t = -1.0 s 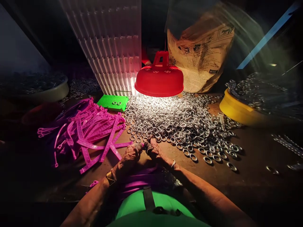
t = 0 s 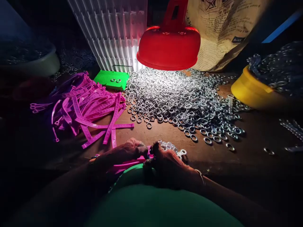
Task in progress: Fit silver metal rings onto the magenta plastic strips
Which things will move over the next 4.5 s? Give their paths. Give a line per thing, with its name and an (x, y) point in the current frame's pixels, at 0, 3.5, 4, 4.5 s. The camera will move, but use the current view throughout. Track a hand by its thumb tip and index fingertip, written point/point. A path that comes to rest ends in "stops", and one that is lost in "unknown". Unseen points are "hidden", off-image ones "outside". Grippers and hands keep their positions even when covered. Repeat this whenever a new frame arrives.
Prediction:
right hand: (148, 160)/(151, 158) (160, 91)/(157, 89) (158, 82)/(154, 80) (153, 115)/(147, 115)

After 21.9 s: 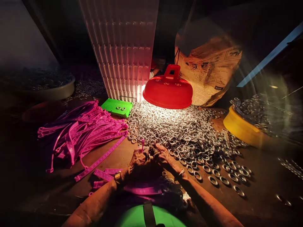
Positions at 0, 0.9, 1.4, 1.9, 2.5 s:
magenta plastic strip: (143, 146) (145, 146) (148, 148) (148, 153) (146, 158)
silver metal ring: (152, 151) (155, 144) (153, 148) (152, 152) (151, 156)
left hand: (154, 151)/(152, 155) (143, 146)/(146, 149) (149, 148)/(149, 151) (151, 154)/(144, 158) (152, 158)/(147, 162)
right hand: (153, 151)/(152, 153) (156, 140)/(157, 141) (153, 151)/(150, 146) (153, 150)/(153, 154) (152, 158)/(153, 160)

